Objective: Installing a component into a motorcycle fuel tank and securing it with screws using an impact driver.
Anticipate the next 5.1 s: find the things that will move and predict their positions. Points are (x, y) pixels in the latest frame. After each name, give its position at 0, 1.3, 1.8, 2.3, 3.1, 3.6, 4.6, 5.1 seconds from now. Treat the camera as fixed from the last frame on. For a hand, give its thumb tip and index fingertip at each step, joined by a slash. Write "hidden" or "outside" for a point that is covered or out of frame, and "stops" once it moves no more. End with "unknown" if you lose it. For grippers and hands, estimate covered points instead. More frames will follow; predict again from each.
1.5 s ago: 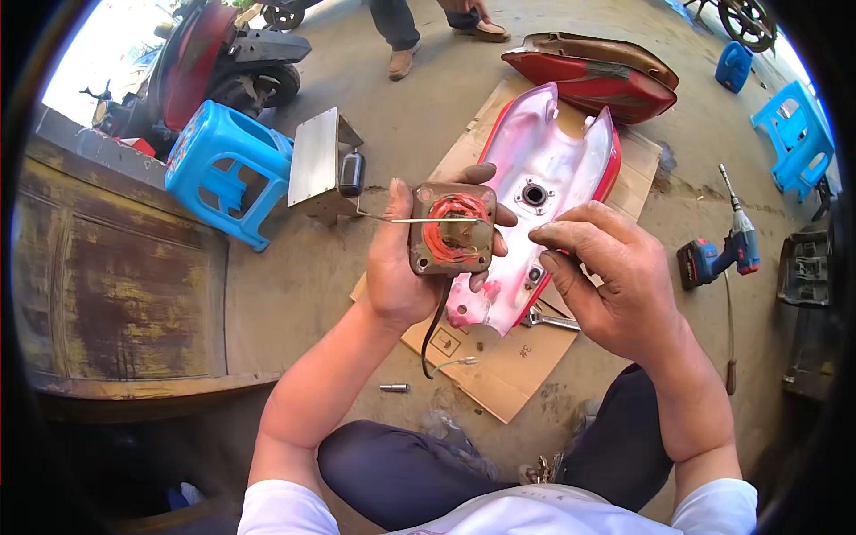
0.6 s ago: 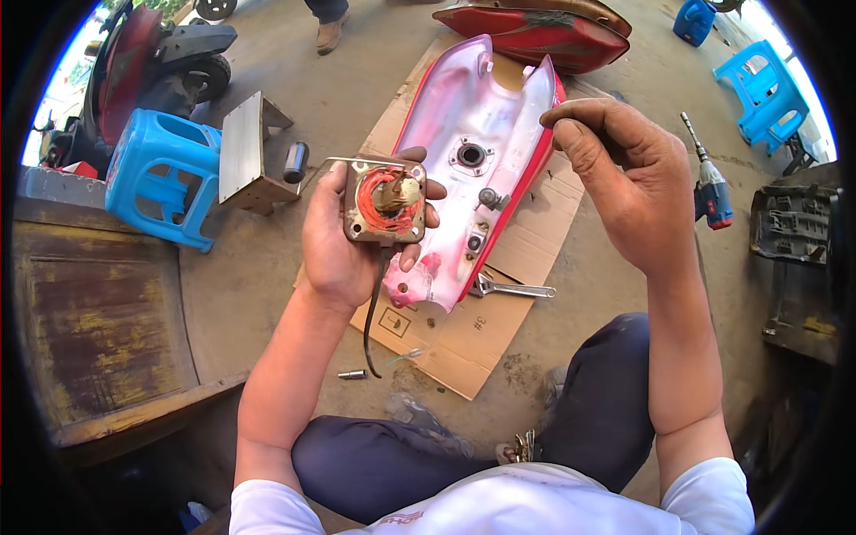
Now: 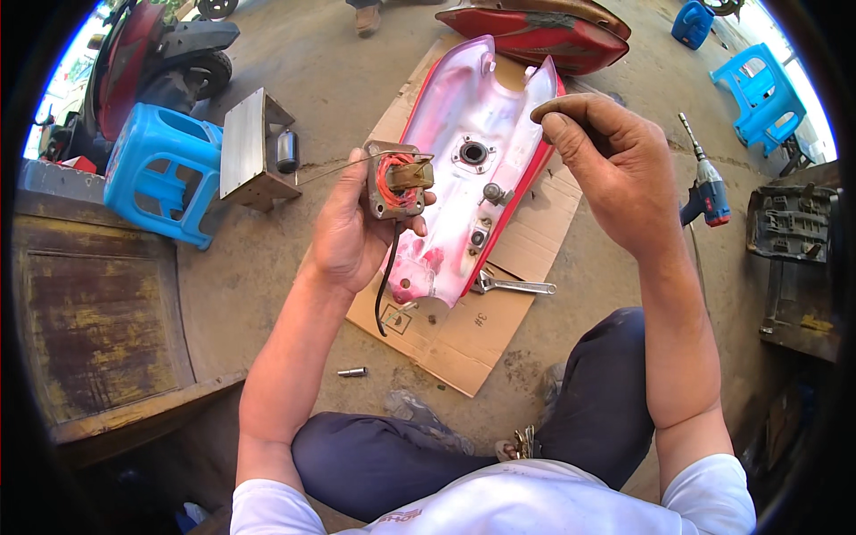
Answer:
fuel level sensor with float arm and cable: (397, 181) (305, 230) (338, 288) (397, 173) (356, 167) (349, 170) stops
left hand: (353, 151)/(411, 154) (254, 222)/(310, 201) (297, 285)/(342, 261) (320, 157)/(414, 138) (301, 159)/(370, 138) (300, 161)/(364, 141) stops
right hand: (549, 124)/(547, 123) (497, 148)/(492, 144) (482, 143)/(475, 146) (482, 154)/(477, 155) (491, 160)/(491, 156) (540, 86)/(541, 81) (492, 146)/(486, 148) (493, 149)/(491, 150)

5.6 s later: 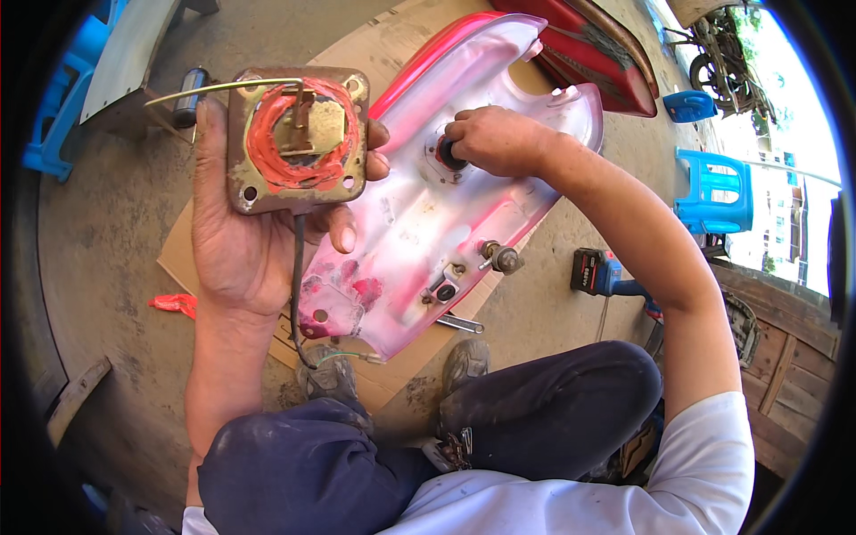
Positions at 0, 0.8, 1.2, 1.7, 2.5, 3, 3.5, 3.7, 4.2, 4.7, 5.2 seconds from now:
fuel level sensor with float arm and cable: (298, 139) (294, 128) (278, 129) (290, 128) (404, 141) (469, 144) (527, 24) (563, 50) (623, 113) (527, 77) (522, 73)
left hand: (195, 109)/(335, 85) (195, 99)/(331, 77) (181, 105)/(319, 78) (188, 103)/(328, 78) (400, 166)/(393, 101) (488, 202)/(444, 111) (497, 70)/outside (529, 91)/(536, 10) (522, 115)/(490, 40) (487, 131)/(481, 52) (493, 132)/(475, 54)
right hand: (472, 156)/(470, 152) (523, 175)/(521, 165) (456, 151)/(463, 141) (472, 143)/(479, 136) (637, 183)/(635, 168) (682, 187)/(671, 129) (609, 154)/(608, 110) (650, 112)/(615, 96) (763, 161)/(721, 100) (660, 115)/(631, 88) (649, 119)/(629, 93)

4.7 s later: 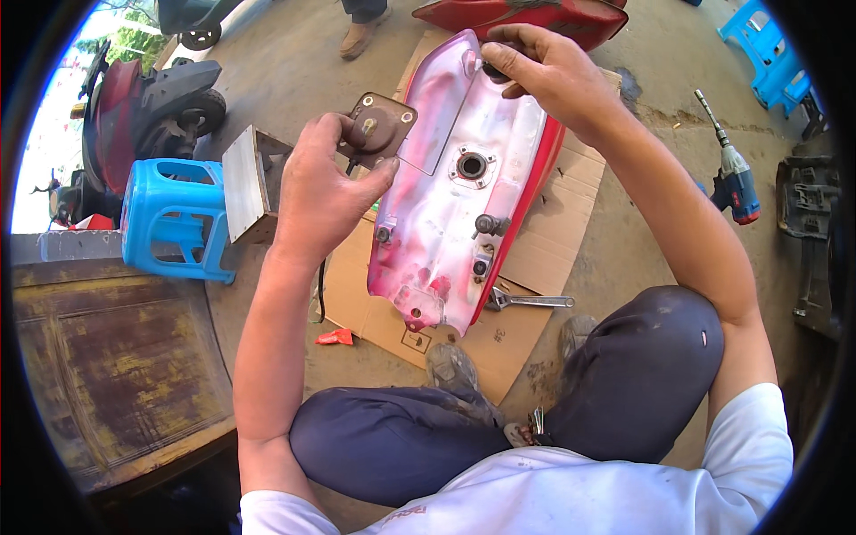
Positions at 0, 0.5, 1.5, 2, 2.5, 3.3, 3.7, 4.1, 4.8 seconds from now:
fuel level sensor with float arm and cable: (377, 128) (375, 128) (474, 118) (488, 114) (496, 107) (477, 147) (457, 158) (461, 159) (453, 160)
left hand: (386, 164)/(356, 135) (384, 163)/(354, 138) (442, 130)/(454, 118) (461, 123)/(488, 113) (472, 115)/(498, 106) (458, 140)/(458, 128) (450, 158)/(445, 134) (450, 158)/(450, 139) (458, 174)/(438, 149)
right hand: (486, 49)/(481, 45) (492, 57)/(482, 50) (518, 103)/(512, 89) (536, 90)/(528, 76) (547, 84)/(540, 73) (537, 98)/(531, 90) (535, 107)/(528, 101) (532, 117)/(525, 112) (529, 120)/(523, 116)

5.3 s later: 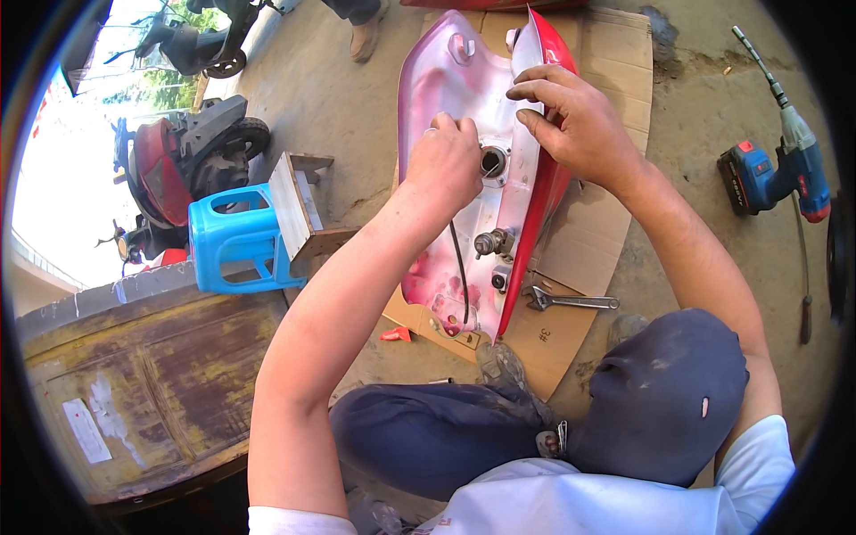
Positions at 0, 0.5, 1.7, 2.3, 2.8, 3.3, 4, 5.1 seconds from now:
fuel level sensor with float arm and cable: (471, 155) (464, 157) (500, 142) (501, 142) (501, 130) (482, 135) (477, 151) (481, 156)
left hand: (471, 174)/(458, 136) (454, 179)/(447, 144) (493, 134)/(495, 105) (488, 157)/(490, 115) (502, 147)/(488, 106) (500, 157)/(456, 130) (497, 173)/(454, 148) (489, 181)/(460, 135)

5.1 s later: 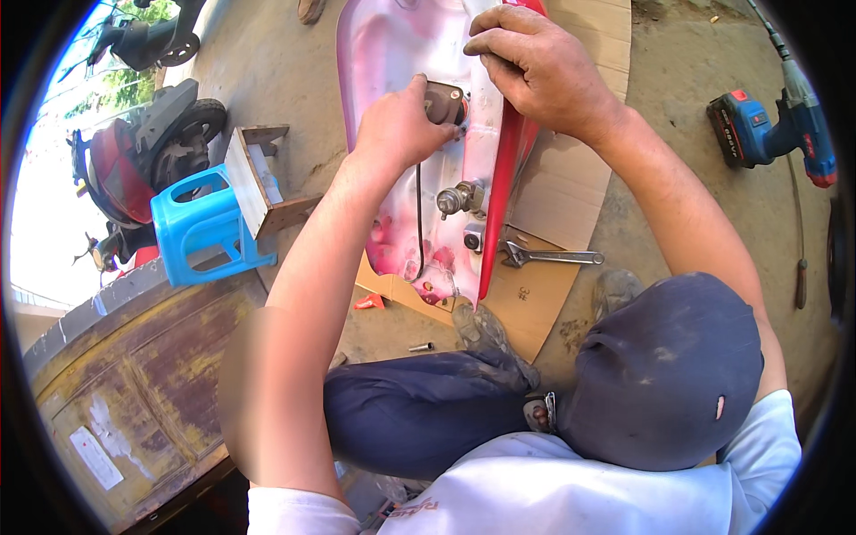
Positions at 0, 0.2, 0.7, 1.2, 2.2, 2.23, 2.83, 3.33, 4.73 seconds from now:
left hand: (452, 131)/(417, 84) (457, 128)/(425, 92) (460, 112)/(426, 83) (468, 118)/(430, 102) (459, 112)/(420, 98) (461, 114)/(423, 100) (469, 121)/(425, 99) (470, 125)/(429, 105) (475, 126)/(441, 116)

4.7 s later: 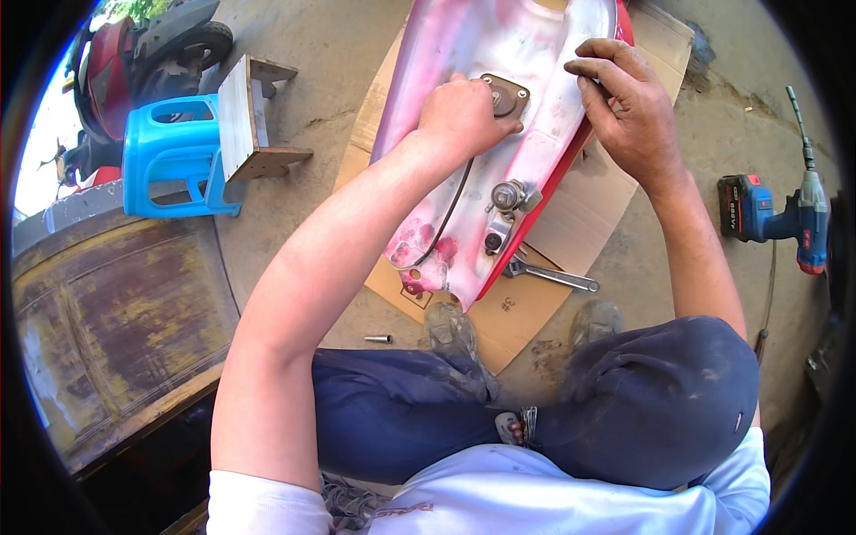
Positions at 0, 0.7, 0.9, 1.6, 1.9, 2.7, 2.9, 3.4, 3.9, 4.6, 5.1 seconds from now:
fuel level sensor with float arm and cable: (503, 99) (477, 110) (477, 110) (513, 97) (507, 101) (507, 102) (501, 102) (499, 104) (501, 103) (512, 97) (504, 100)
red motorcycle fuel tank with pink-white underside: (495, 144) (495, 144) (495, 144) (497, 164) (494, 165) (496, 165) (495, 165) (491, 152) (489, 146) (488, 142) (481, 151)
left hand: (512, 125)/(478, 105) (349, 167)/(323, 142) (370, 226)/(351, 195) (400, 220)/(400, 198) (398, 220)/(398, 198) (397, 217)/(396, 198) (398, 218)/(400, 199) (397, 225)/(400, 205) (397, 229)/(400, 208) (406, 215)/(413, 206) (379, 222)/(391, 203)
right hand: (588, 81)/(578, 68) (517, 89)/(493, 61) (519, 103)/(497, 62) (544, 106)/(534, 65) (535, 113)/(528, 71) (535, 112)/(525, 69) (532, 117)/(518, 71) (529, 112)/(515, 75) (529, 114)/(515, 87) (540, 99)/(530, 81) (532, 97)/(527, 86)

